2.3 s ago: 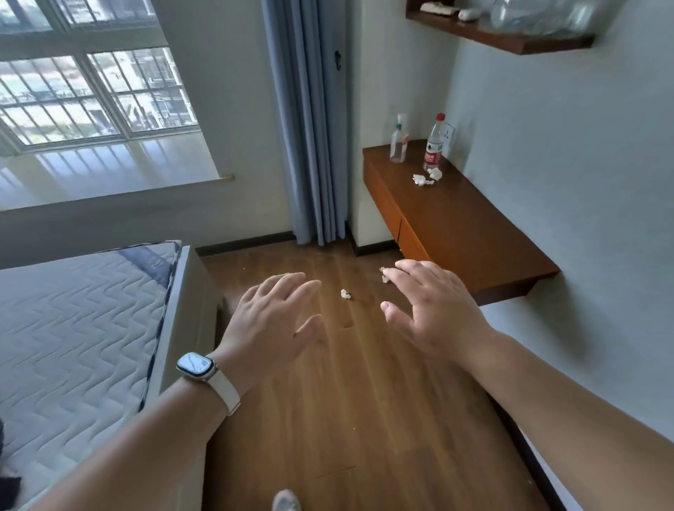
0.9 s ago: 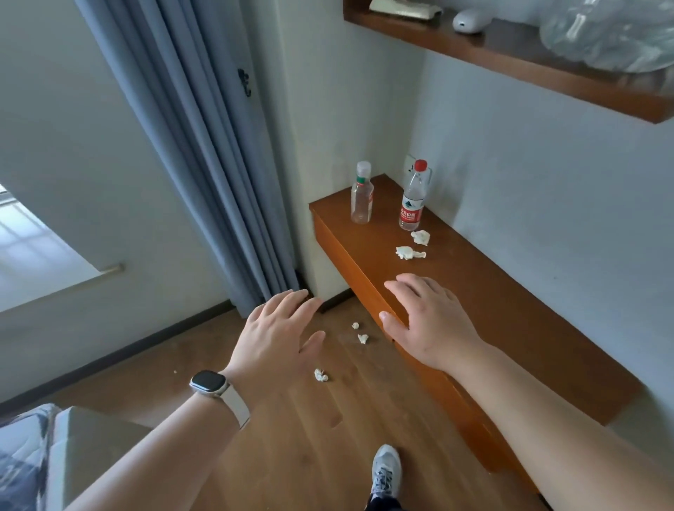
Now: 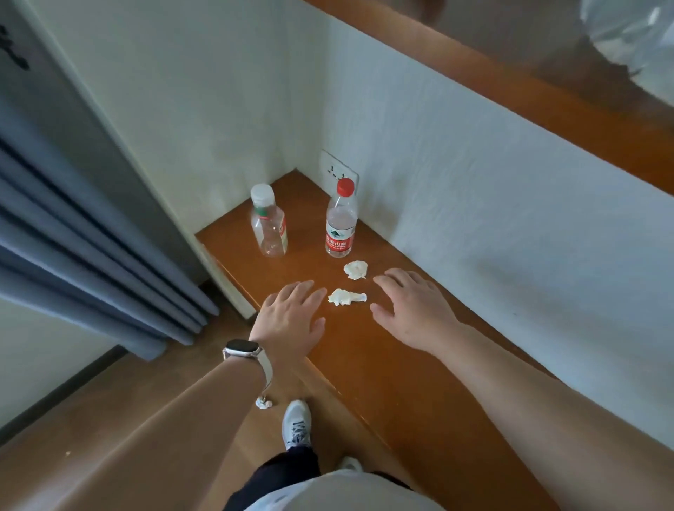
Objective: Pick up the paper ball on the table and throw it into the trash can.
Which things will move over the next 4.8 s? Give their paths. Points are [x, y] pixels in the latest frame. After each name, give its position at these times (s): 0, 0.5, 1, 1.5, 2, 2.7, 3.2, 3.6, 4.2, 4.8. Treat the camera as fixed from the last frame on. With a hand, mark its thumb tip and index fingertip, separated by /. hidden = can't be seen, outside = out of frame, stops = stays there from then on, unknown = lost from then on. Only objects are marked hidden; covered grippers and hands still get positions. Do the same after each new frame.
elongated crumpled white tissue: [344, 297] [344, 297] [336, 305] [333, 296] [374, 294] outside outside outside outside hidden
round crumpled white tissue: [356, 270] [356, 270] [354, 281] [378, 293] [445, 322] outside outside outside hidden hidden
left hand: [325, 313]/[324, 283] [346, 304]/[354, 281] [323, 311]/[335, 298] [326, 302]/[333, 292] [372, 303]/[377, 289] outside outside outside unknown
right hand: [372, 302]/[377, 277] [366, 286]/[369, 265] [359, 287]/[353, 273] [375, 296]/[378, 288] [438, 328]/[444, 317] outside outside outside unknown

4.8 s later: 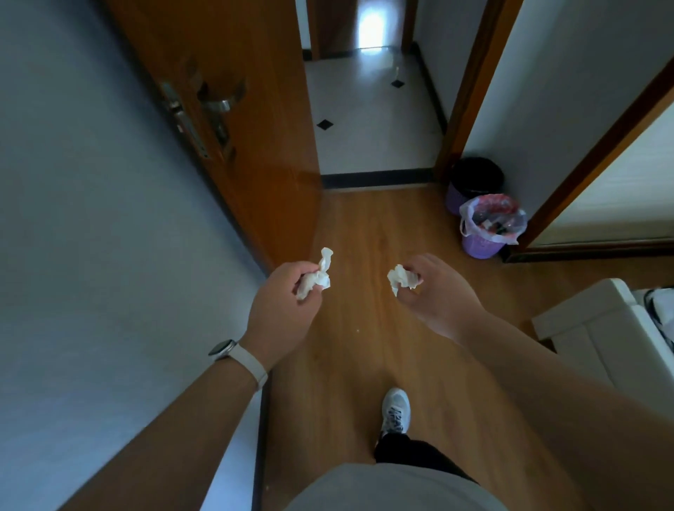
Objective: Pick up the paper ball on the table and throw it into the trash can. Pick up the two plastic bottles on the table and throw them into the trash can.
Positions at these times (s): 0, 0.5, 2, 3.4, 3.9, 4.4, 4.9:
elongated crumpled white tissue: [317, 276] [385, 179] [436, 51] [499, 52] [480, 126] [466, 171] [476, 157]
round crumpled white tissue: [402, 278] [453, 197] [485, 74] [527, 65] [499, 136] [478, 181] [478, 159]
left hand: [322, 288]/[319, 270] [387, 188]/[386, 174] [435, 54]/[438, 49] [495, 53]/[502, 51] [477, 126]/[481, 126] [465, 172]/[467, 172] [470, 154]/[472, 155]
right hand: [397, 286]/[400, 277] [450, 200]/[451, 189] [483, 74]/[487, 71] [523, 70]/[528, 70] [496, 139]/[499, 140] [476, 184]/[480, 184] [482, 167]/[486, 171]

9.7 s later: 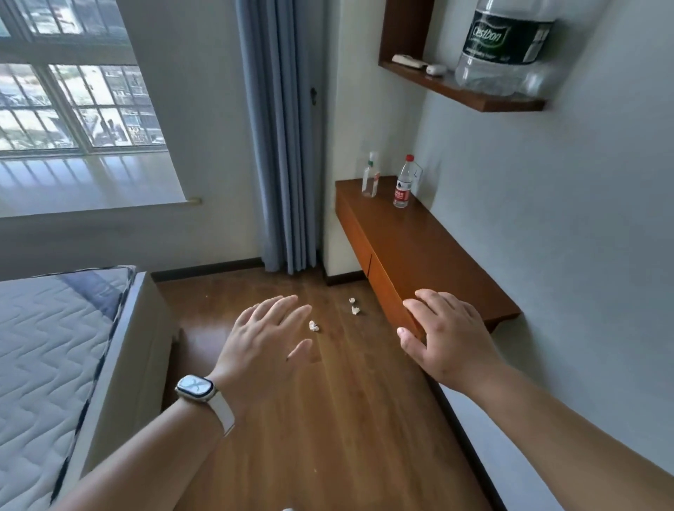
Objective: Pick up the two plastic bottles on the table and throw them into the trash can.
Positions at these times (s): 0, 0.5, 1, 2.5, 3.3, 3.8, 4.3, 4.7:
clear bottle with white cap and green neck label: [371, 177] [371, 177] [371, 177] [371, 177] [372, 177] [371, 170] [355, 155] [358, 163]
water bottle with red cap and red label: [404, 182] [404, 182] [404, 182] [404, 182] [407, 180] [403, 174] [382, 165] [376, 179]
left hand: [308, 340]/[304, 312] [291, 263]/[292, 246] [328, 202]/[327, 192] [352, 165]/[353, 162] [376, 177]/[373, 172] [373, 168]/[371, 163] [355, 150]/[358, 149] [357, 159]/[366, 157]
right hand: [404, 328]/[411, 309] [360, 260]/[371, 253] [371, 193]/[376, 193] [388, 169]/[405, 166] [399, 172]/[410, 169] [394, 168]/[407, 162] [369, 158]/[386, 149] [364, 167]/[382, 160]

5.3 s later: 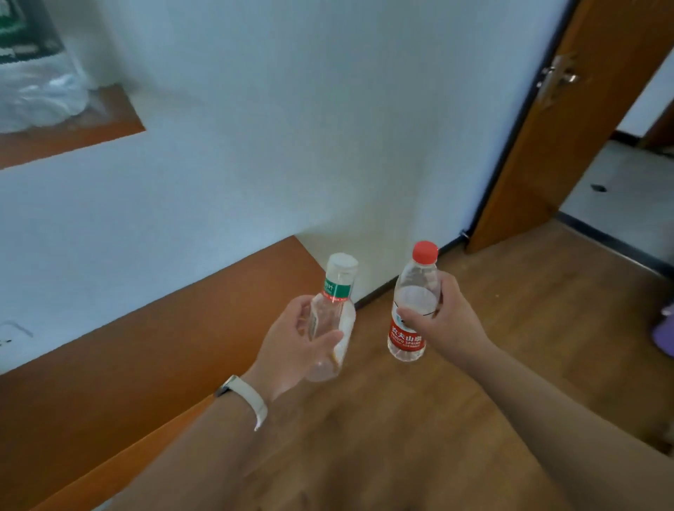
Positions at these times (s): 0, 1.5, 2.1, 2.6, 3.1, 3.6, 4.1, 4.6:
clear bottle with white cap and green neck label: [331, 321] [506, 187] [570, 162] [647, 158] outside outside outside outside
water bottle with red cap and red label: [414, 302] [574, 201] [646, 184] outside outside outside outside outside
left hand: [346, 328]/[325, 298] [511, 193]/[505, 181] [571, 168]/[567, 157] [646, 167]/[642, 157] outside/[673, 137] outside outside outside
right hand: [397, 310]/[421, 277] [562, 206]/[592, 197] [634, 184]/[662, 182] outside outside outside outside outside

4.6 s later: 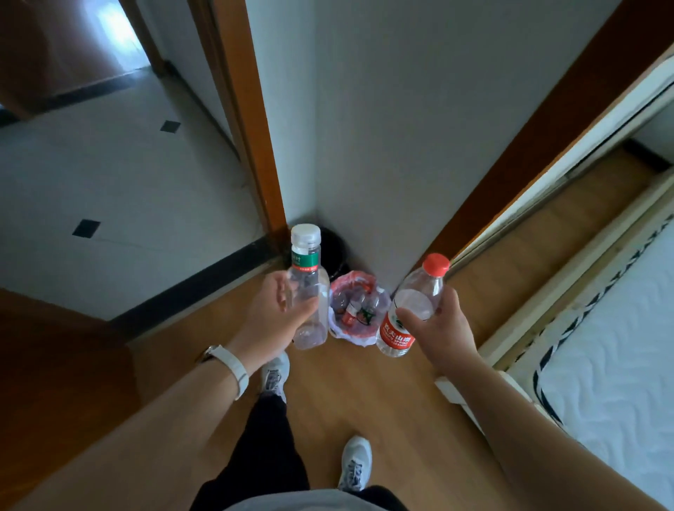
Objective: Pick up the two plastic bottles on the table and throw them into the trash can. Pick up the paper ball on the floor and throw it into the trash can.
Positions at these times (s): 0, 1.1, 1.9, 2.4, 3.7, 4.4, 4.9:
clear bottle with white cap and green neck label: [307, 291] [346, 279] [356, 292] [356, 292] hidden hidden hidden
water bottle with red cap and red label: [412, 308] [374, 293] [371, 301] [371, 301] hidden hidden hidden
left hand: [319, 299]/[304, 283] [351, 285]/[342, 278] [342, 268]/[347, 258] [346, 225]/[357, 216] outside outside unknown
right hand: [398, 308]/[427, 284] [366, 295]/[383, 291] [368, 286]/[377, 284] [375, 242]/[394, 236] outside unknown

